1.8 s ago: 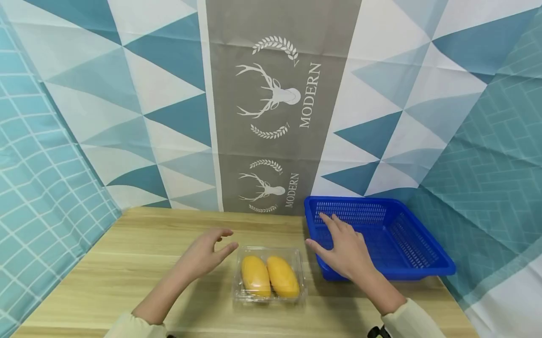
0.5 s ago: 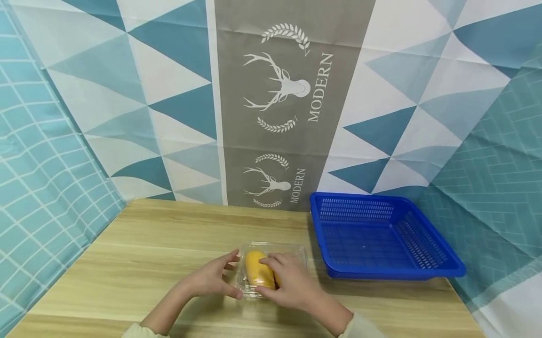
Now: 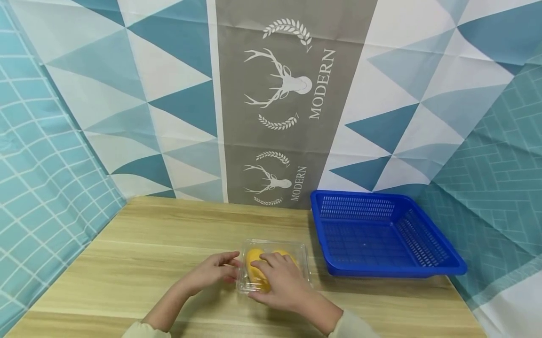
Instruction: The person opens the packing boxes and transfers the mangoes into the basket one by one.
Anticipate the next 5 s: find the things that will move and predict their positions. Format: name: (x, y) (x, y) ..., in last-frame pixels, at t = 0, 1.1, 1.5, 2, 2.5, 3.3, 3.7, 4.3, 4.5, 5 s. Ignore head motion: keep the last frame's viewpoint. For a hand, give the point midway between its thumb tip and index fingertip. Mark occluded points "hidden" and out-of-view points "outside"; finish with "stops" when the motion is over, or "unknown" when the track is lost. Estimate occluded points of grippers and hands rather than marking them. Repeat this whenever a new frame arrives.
right hand: (244, 282) (240, 284) (244, 286) (242, 285) (238, 285) (240, 285) (241, 281) (240, 285) (239, 286) (258, 286)

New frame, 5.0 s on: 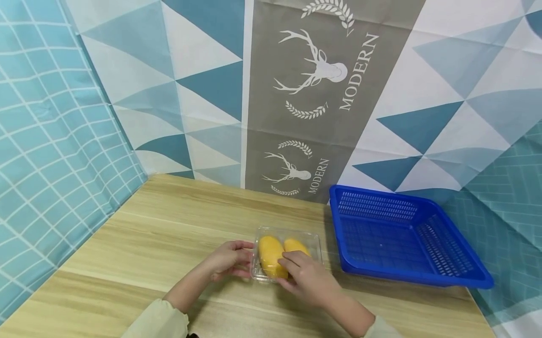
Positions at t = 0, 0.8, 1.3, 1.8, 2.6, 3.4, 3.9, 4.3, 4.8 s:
clear plastic clamshell box: (287, 256) (286, 255) (285, 254) (287, 253) (287, 252) (289, 251) (287, 246) (284, 244) (283, 240)
left hand: (250, 254) (247, 254) (247, 253) (248, 252) (247, 243) (252, 231) (251, 217) (249, 211) (249, 208)
right hand: (273, 275) (299, 274) (302, 273) (305, 268) (306, 267) (319, 238) (318, 225) (317, 214) (315, 211)

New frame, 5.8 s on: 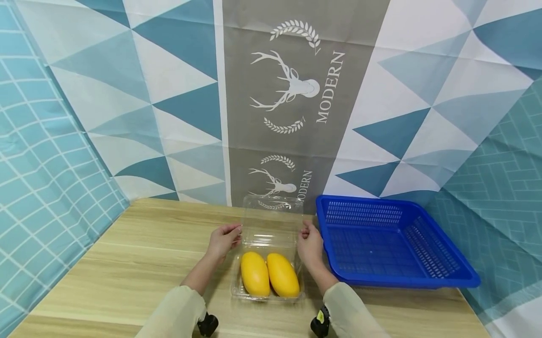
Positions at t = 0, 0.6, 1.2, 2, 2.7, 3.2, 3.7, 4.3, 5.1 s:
left hand: (235, 229) (236, 232) (236, 234) (236, 237) (237, 241) (235, 249) (234, 255) stops
right hand: (298, 228) (298, 230) (297, 235) (296, 237) (298, 236) (293, 237) (287, 246) (277, 261) (275, 261)

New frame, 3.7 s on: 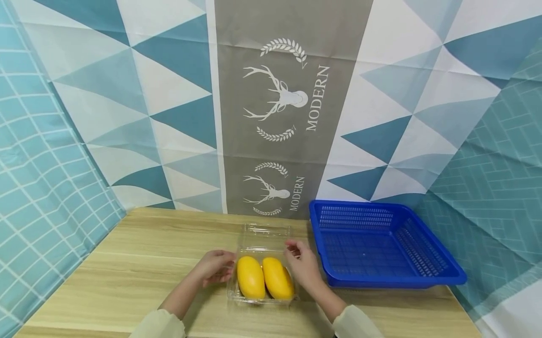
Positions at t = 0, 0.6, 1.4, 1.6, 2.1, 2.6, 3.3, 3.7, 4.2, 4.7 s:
yellow mango: (278, 279) (278, 279) (278, 279) (278, 279) (276, 277) (274, 276) (272, 274) (272, 272) (271, 267) (273, 263)
right hand: (281, 249) (271, 264) (270, 264) (271, 265) (267, 267) (266, 275) (267, 276) (267, 274) (264, 269) (265, 264)

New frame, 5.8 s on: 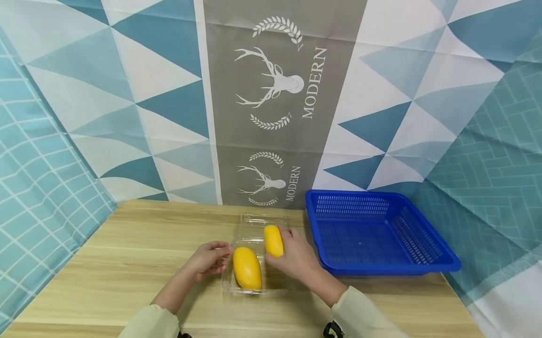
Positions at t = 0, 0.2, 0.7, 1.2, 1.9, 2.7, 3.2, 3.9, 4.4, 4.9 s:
yellow mango: (274, 241) (276, 240) (279, 235) (282, 231) (289, 228) (299, 226) (305, 224) (315, 222) (322, 221) (329, 222)
right hand: (268, 242) (269, 239) (272, 234) (276, 231) (283, 229) (293, 226) (300, 223) (310, 221) (318, 219) (325, 221)

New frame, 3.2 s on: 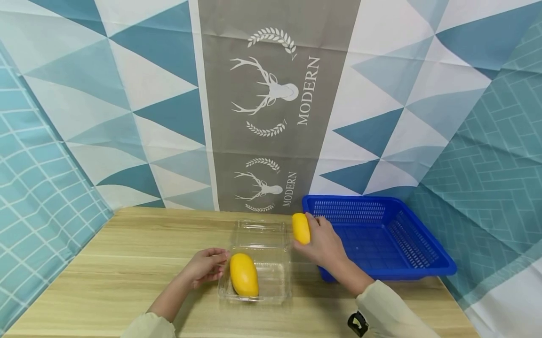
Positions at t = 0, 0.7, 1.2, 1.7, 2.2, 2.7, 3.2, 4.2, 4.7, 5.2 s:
yellow mango: (302, 229) (311, 227) (318, 225) (326, 227) (330, 228) (332, 231) stops
right hand: (297, 228) (307, 226) (314, 224) (321, 226) (326, 227) (329, 230) (329, 231) (330, 232) stops

